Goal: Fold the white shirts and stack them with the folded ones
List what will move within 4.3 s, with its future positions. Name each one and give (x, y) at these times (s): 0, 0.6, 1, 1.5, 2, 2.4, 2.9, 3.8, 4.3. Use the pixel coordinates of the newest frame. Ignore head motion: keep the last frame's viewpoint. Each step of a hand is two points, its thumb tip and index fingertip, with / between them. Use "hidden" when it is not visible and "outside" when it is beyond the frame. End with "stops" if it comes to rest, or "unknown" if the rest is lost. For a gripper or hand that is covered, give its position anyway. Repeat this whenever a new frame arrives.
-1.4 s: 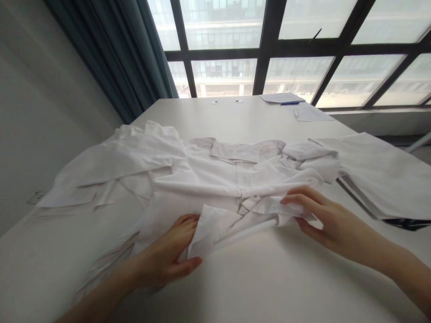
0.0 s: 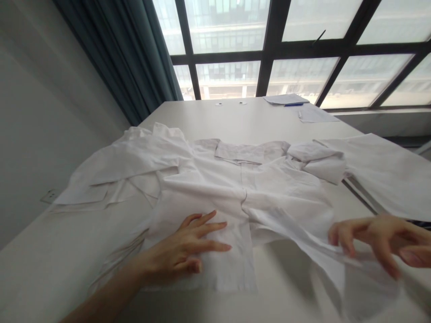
white button-up shirt: (240, 202) (240, 203) (242, 202) (241, 204) (242, 194) (241, 194) (241, 190) (238, 184) (239, 184)
left hand: (207, 275)/(229, 251) (198, 282)/(233, 261) (201, 202)/(211, 198) (221, 152)/(217, 156) (228, 141)/(227, 137) (210, 140)/(208, 138) (202, 126)/(203, 125) (227, 140)/(221, 135) (208, 145)/(205, 140)
right hand: (401, 244)/(379, 253) (307, 223)/(294, 213) (304, 205)/(298, 204) (257, 153)/(256, 142) (246, 135)/(249, 127) (256, 137)/(255, 133) (272, 131)/(273, 131) (246, 138)/(247, 133) (267, 135)/(268, 127)

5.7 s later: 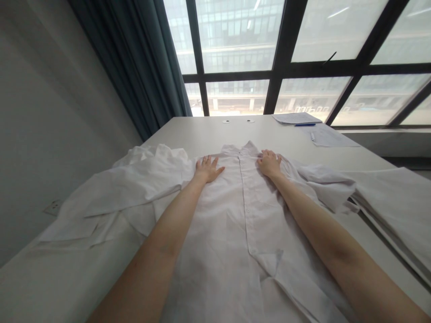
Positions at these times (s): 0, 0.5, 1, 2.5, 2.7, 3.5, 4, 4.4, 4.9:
right hand: (260, 159)/(262, 152) (252, 150)/(255, 147) (257, 151)/(253, 150) (256, 155)/(256, 154) (261, 152)/(262, 150) (257, 154)/(257, 150) (257, 152)/(258, 150) (260, 153)/(259, 150) (247, 159)/(248, 153)

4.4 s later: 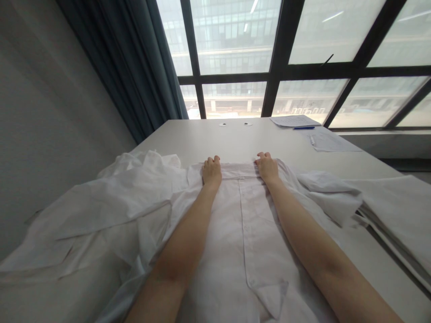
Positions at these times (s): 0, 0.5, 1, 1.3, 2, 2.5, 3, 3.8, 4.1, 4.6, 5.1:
white button-up shirt: (242, 229) (243, 228) (243, 228) (243, 227) (242, 228) (242, 227) (242, 227) (244, 236) (245, 244) (248, 258) (249, 270)
left hand: (216, 165)/(219, 160) (237, 171)/(233, 163) (223, 169)/(218, 160) (212, 162)/(212, 159) (209, 173)/(206, 165) (220, 168)/(217, 161) (229, 177)/(224, 166) (247, 227)/(242, 203) (229, 257)/(229, 231) outside outside
right hand: (259, 159)/(258, 156) (245, 165)/(246, 159) (261, 164)/(264, 158) (269, 162)/(267, 152) (257, 169)/(255, 161) (256, 169)/(256, 160) (260, 170)/(260, 161) (289, 231)/(281, 210) (337, 251)/(323, 232) outside outside

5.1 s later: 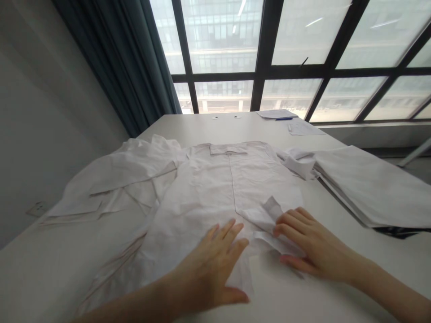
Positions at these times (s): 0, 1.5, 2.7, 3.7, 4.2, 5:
left hand: (243, 295)/(247, 247) (209, 322)/(233, 297) outside/(255, 311) outside/(249, 309) outside/(248, 310) (161, 205)/(158, 207)
right hand: (278, 252)/(276, 240) (299, 228)/(304, 233) (289, 222)/(287, 215) (284, 256)/(275, 252) (316, 246)/(302, 245) (308, 209)/(317, 213)

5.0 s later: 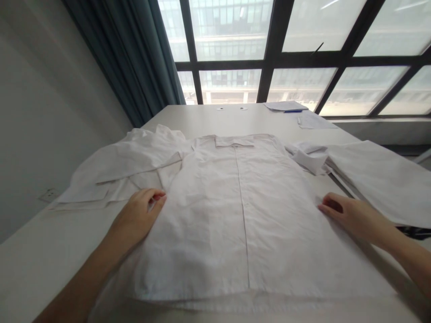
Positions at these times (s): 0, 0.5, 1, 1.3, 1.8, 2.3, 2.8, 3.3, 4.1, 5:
left hand: (166, 196)/(164, 198) (172, 196)/(168, 197) (171, 197)/(163, 196) (168, 219)/(163, 206) (209, 254)/(207, 245) unknown
right hand: (317, 205)/(326, 210) (322, 202)/(329, 203) (324, 210)/(328, 210) (332, 218)/(337, 221) (275, 315)/(277, 296) (280, 285)/(285, 296) (275, 277)/(256, 264) (263, 278)/(244, 279) (246, 252)/(223, 248) (283, 163)/(278, 160)

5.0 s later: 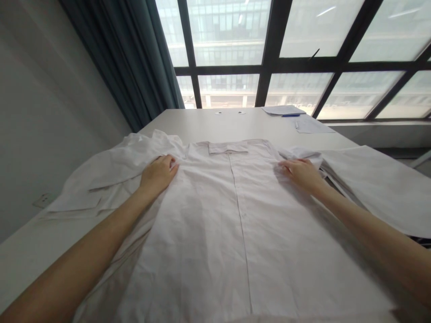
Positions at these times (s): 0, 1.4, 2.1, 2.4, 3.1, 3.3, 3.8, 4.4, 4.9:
left hand: (177, 165)/(176, 162) (178, 174)/(182, 169) (176, 186)/(182, 180) (173, 180)/(178, 175) (205, 205)/(211, 188) (205, 206)/(211, 187) (211, 208)/(212, 187) (200, 171)/(204, 165) (194, 164)/(195, 156)
right hand: (281, 169)/(277, 166) outside/(189, 310) outside outside outside outside (261, 207)/(250, 191) (250, 196)/(242, 185) (212, 180)/(206, 170)

